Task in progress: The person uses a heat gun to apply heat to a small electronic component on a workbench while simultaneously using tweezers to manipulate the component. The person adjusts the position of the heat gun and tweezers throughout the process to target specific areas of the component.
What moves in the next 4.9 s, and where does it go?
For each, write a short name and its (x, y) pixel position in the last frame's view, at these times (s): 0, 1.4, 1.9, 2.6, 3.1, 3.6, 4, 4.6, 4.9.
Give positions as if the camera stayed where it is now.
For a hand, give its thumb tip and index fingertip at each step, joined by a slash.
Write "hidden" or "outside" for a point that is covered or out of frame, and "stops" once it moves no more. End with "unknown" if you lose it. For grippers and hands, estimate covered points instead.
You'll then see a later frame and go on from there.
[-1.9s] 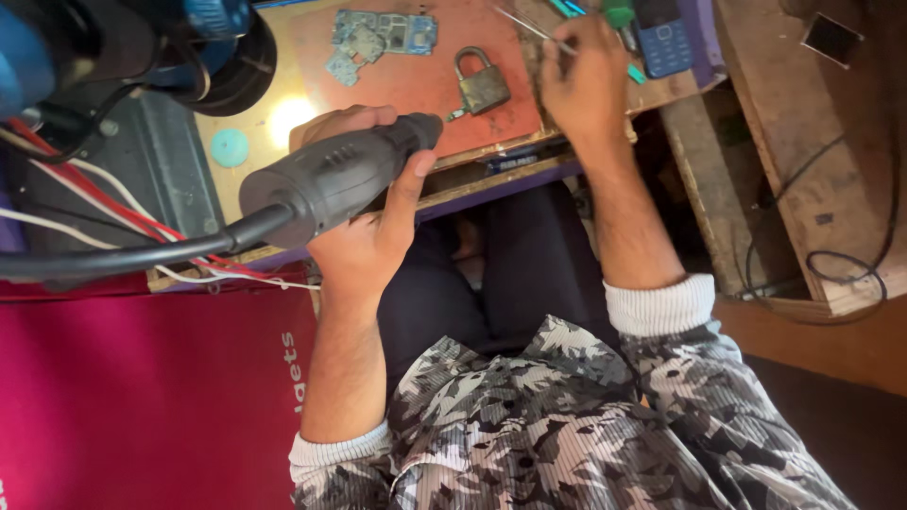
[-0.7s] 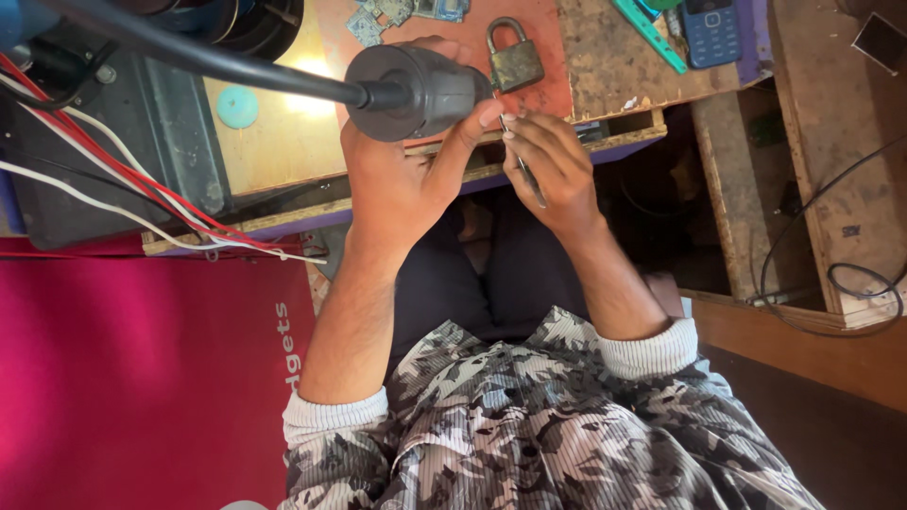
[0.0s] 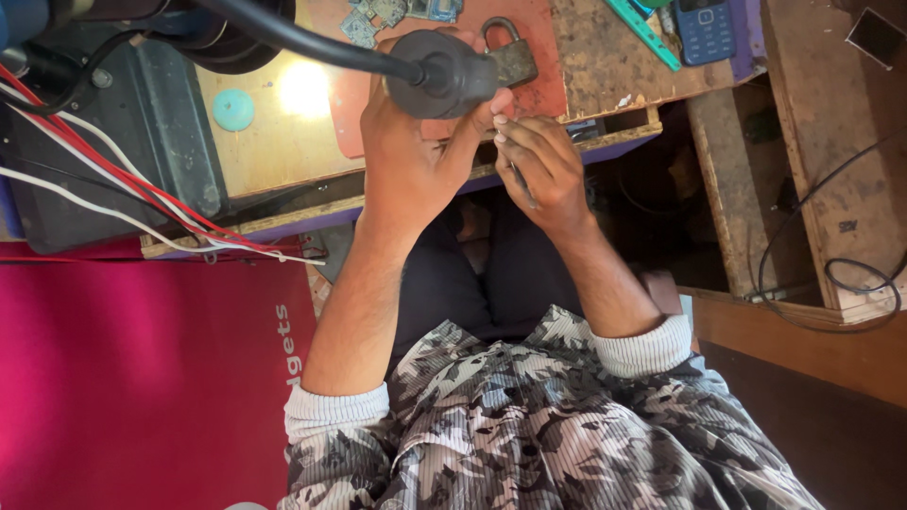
black heat gun: (442, 75) (462, 52) (480, 18) (482, 16) (480, 14) (479, 10) stops
metal tweezers: (516, 170) (518, 164) (518, 158) (519, 154) stops
left hand: (507, 99)/(477, 69) (513, 89)/(481, 69) (526, 55)/(488, 24) (529, 48)/(493, 23) (527, 48)/(489, 18) (526, 44)/(486, 13) (531, 43)/(496, 15) stops
right hand: (496, 144)/(496, 130) (499, 139)/(499, 128) (501, 137)/(502, 131) (499, 130)/(506, 136) stops

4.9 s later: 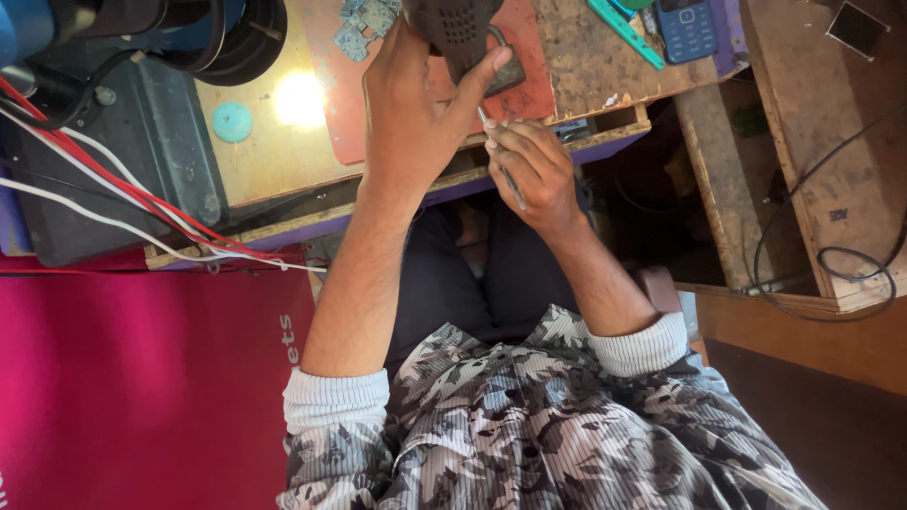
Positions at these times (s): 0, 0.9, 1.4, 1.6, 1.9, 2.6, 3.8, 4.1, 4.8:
black heat gun: (453, 25) (455, 25) (453, 23) (454, 23) (454, 25) (450, 29) (351, 172) (340, 205) (316, 212)
metal tweezers: (502, 159) (503, 159) (502, 158) (503, 158) (502, 158) (502, 158) (577, 115) (588, 107) (516, 79)
brass padlock: (510, 69) (510, 69) (510, 69) (510, 69) (510, 69) (510, 69) (510, 69) (510, 69) (486, 79)
left hand: (503, 57)/(464, 30) (503, 57)/(467, 34) (502, 55)/(463, 29) (503, 57)/(465, 29) (503, 56)/(462, 27) (500, 56)/(464, 35) (429, 150)/(363, 116) (420, 177)/(346, 147) (395, 177)/(318, 151)
right hand: (485, 140)/(486, 141) (484, 137)/(487, 141) (485, 140)/(488, 142) (486, 141)/(488, 140) (485, 140)/(488, 142) (486, 141)/(489, 142) (556, 92)/(563, 84) (567, 84)/(579, 71) (499, 114)/(495, 86)

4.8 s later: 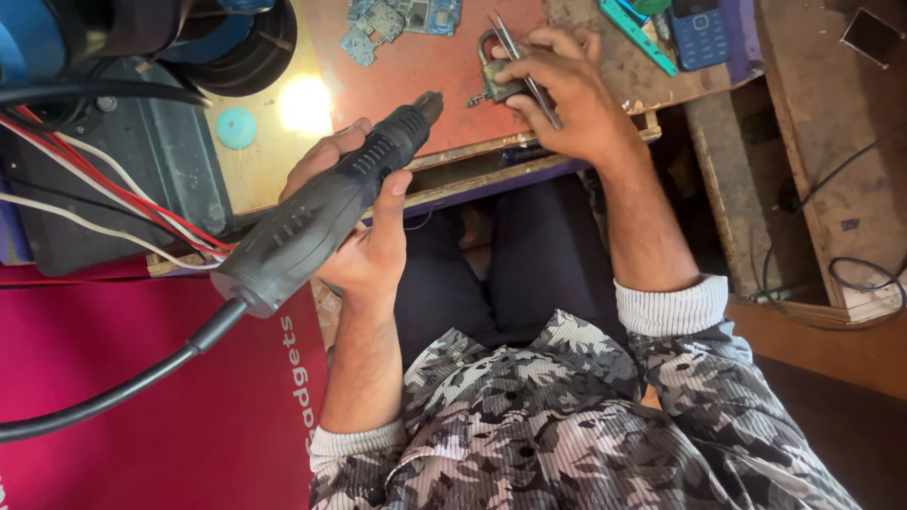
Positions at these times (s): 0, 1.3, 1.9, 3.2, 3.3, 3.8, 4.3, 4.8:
black heat gun: (326, 210) (439, 41) (401, 157) outside outside outside outside outside
metal tweezers: (526, 72) (551, 117) (598, 40) stops
brass padlock: (500, 74) (477, 146) stops
left hand: (406, 174)/(328, 148) (506, 62)/(474, 44) (482, 122)/(422, 75) (503, 195)/(497, 198) (504, 210)/(494, 214) (497, 146)/(388, 7) (508, 38)/outside (526, 64)/outside
right hand: (508, 108)/(504, 79) (543, 121)/(548, 97) (563, 88)/(576, 38) (572, 70)/outside (581, 9)/outside (446, 52)/outside outside (560, 131)/(589, 106)

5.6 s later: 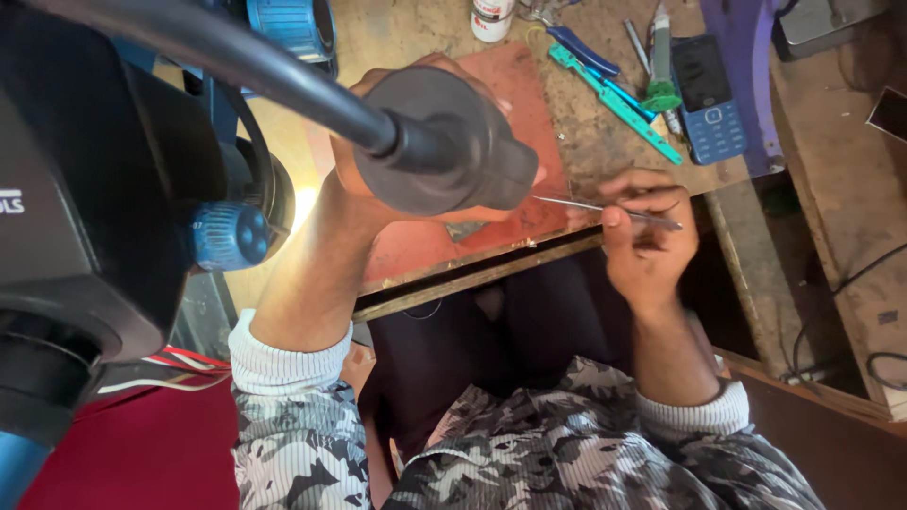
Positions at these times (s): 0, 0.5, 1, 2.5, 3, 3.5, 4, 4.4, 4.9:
black heat gun: (442, 142) (441, 126) (437, 123) (426, 107) (406, 105) (446, 105) (460, 135) (428, 101) (404, 113)
metal tweezers: (609, 211) (601, 208) (606, 210) (595, 120) stops
flux syringe with green plunger: (660, 67) (660, 67) (660, 67) hidden (661, 48) (675, 86) (757, 153) (732, 148) (610, 201)
left hand: (515, 198)/(489, 127) (529, 167)/(480, 117) (524, 164)/(474, 124) (525, 159)/(474, 98) (512, 138)/(460, 75) (537, 138)/(498, 90) (525, 172)/(481, 126) (507, 140)/(458, 90) (509, 170)/(447, 115)
right hand: (609, 209)/(631, 203) (581, 207)/(599, 199) (580, 206)/(588, 194) (618, 39)/(612, 19) (650, 114)/(642, 99) (646, 124)/(679, 95) (730, 152)/(765, 140) (813, 174)/(728, 139) (676, 175)/(617, 210)

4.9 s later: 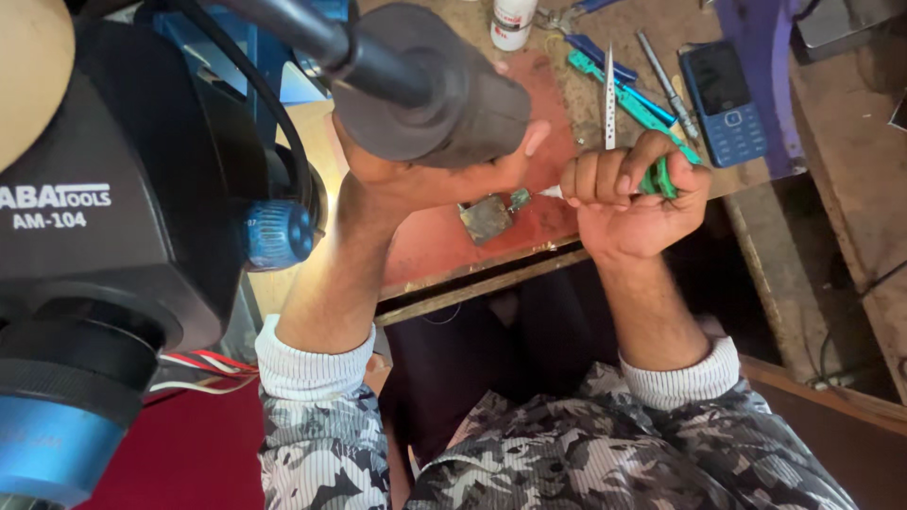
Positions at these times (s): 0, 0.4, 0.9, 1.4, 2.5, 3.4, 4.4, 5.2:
black heat gun: (429, 89) (451, 90) (446, 91) (450, 92) (451, 89) (449, 89) (436, 88) (450, 98)
metal tweezers: (609, 102) (609, 102) (609, 102) (609, 102) (609, 102) (609, 102) (607, 105) (618, 167)
flux syringe with green plunger: (624, 181) (604, 181) (595, 177) (592, 180) (581, 189) (592, 185) (662, 66) (662, 66)
left hand: (526, 146)/(470, 86) (483, 169)/(501, 87) (412, 129)/(501, 81) (442, 132)/(508, 72) (536, 120)/(501, 67) (538, 114)/(486, 57) (513, 131)/(445, 64) (513, 128)/(481, 82)
right hand: (688, 155)/(631, 192) (662, 160)/(610, 193) (652, 160)/(603, 188) (650, 166)/(601, 193) (639, 174)/(591, 202) (647, 173)/(599, 197) (608, 137)/(624, 132) (628, 156)/(640, 143)

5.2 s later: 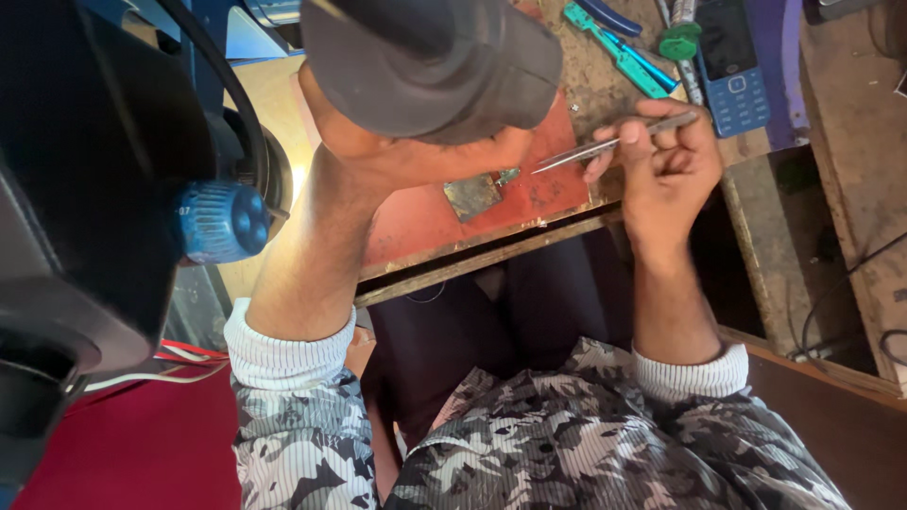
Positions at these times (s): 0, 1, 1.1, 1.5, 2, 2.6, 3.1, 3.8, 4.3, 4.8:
black heat gun: (429, 65) (434, 78) (435, 79) (444, 73) (504, 87) (526, 91) (529, 92) (550, 107) (560, 108) (562, 113)
metal tweezers: (616, 142) (539, 235) (539, 235) (537, 235) (542, 241) stops
left hand: (503, 100)/(465, 46) (510, 111)/(463, 55) (509, 113)/(465, 56) (513, 114)/(466, 63) (549, 154)/(493, 73) (557, 165)/(521, 68) (559, 165)/(532, 58) (562, 175)/(560, 74) (564, 173)/(555, 101) (570, 176)/(555, 100)
right hand: (627, 128)/(641, 114) (523, 219)/(531, 206) stops

